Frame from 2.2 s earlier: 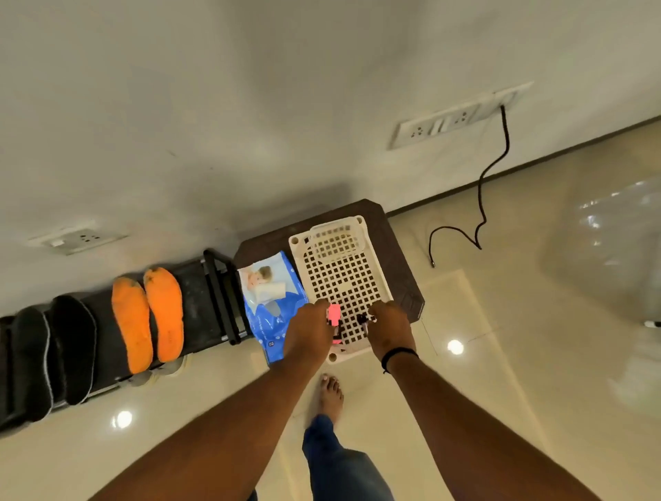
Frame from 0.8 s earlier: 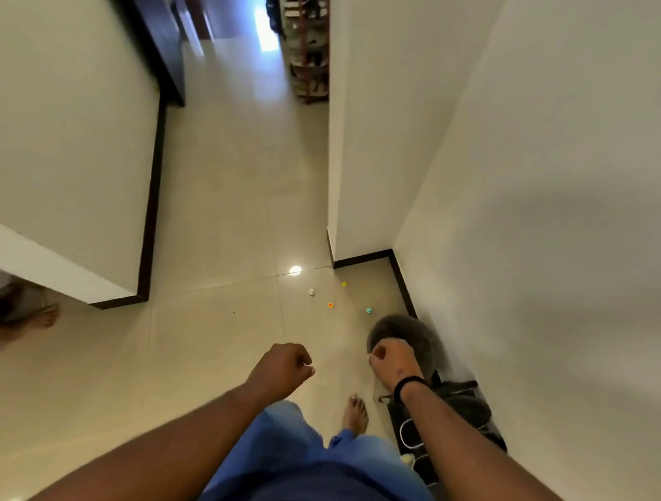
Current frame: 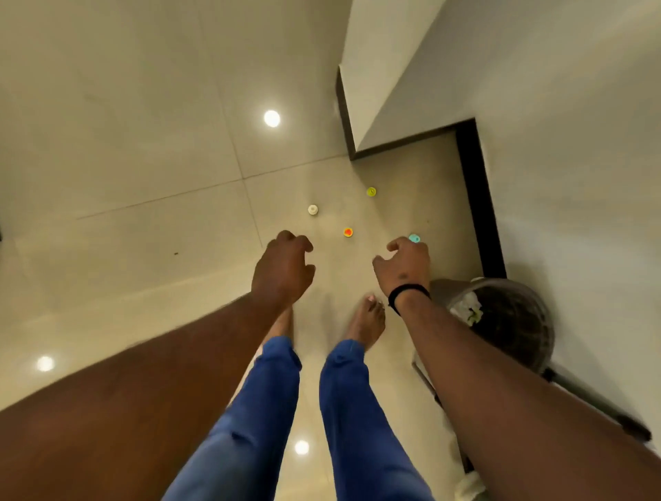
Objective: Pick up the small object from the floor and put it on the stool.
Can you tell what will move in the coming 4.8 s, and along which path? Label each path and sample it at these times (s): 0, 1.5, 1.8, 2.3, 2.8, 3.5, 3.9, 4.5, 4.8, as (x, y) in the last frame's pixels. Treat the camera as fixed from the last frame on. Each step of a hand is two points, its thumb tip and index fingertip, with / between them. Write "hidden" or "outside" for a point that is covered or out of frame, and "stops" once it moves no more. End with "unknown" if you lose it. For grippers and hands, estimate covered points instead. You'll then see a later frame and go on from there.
small cream peg: (313, 210) hidden hidden hidden outside outside outside hidden hidden
small turquoise peg: (414, 239) hidden hidden hidden outside outside outside hidden hidden

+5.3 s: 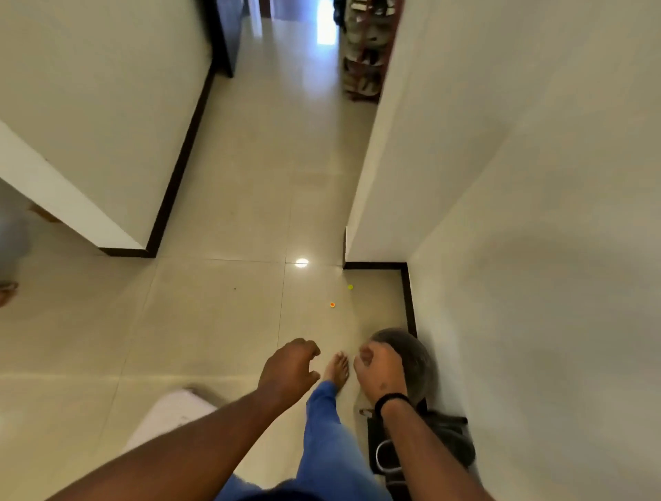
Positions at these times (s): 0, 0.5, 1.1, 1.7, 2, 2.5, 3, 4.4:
small orange and yellow stamp: (332, 305) (332, 305) (330, 296) (328, 282) (362, 266) (462, 474) outside outside
small lime green stamp: (350, 287) (350, 287) (347, 288) (355, 267) (405, 261) outside outside outside
left hand: (320, 370)/(320, 349) (342, 303)/(340, 294) (332, 304)/(333, 304) (329, 285)/(333, 280) (364, 279)/(372, 270) (454, 487)/(474, 493) outside outside
right hand: (357, 351)/(358, 348) (344, 291)/(347, 286) (352, 290)/(351, 286) (355, 267)/(358, 265) (406, 265)/(414, 263) outside outside outside

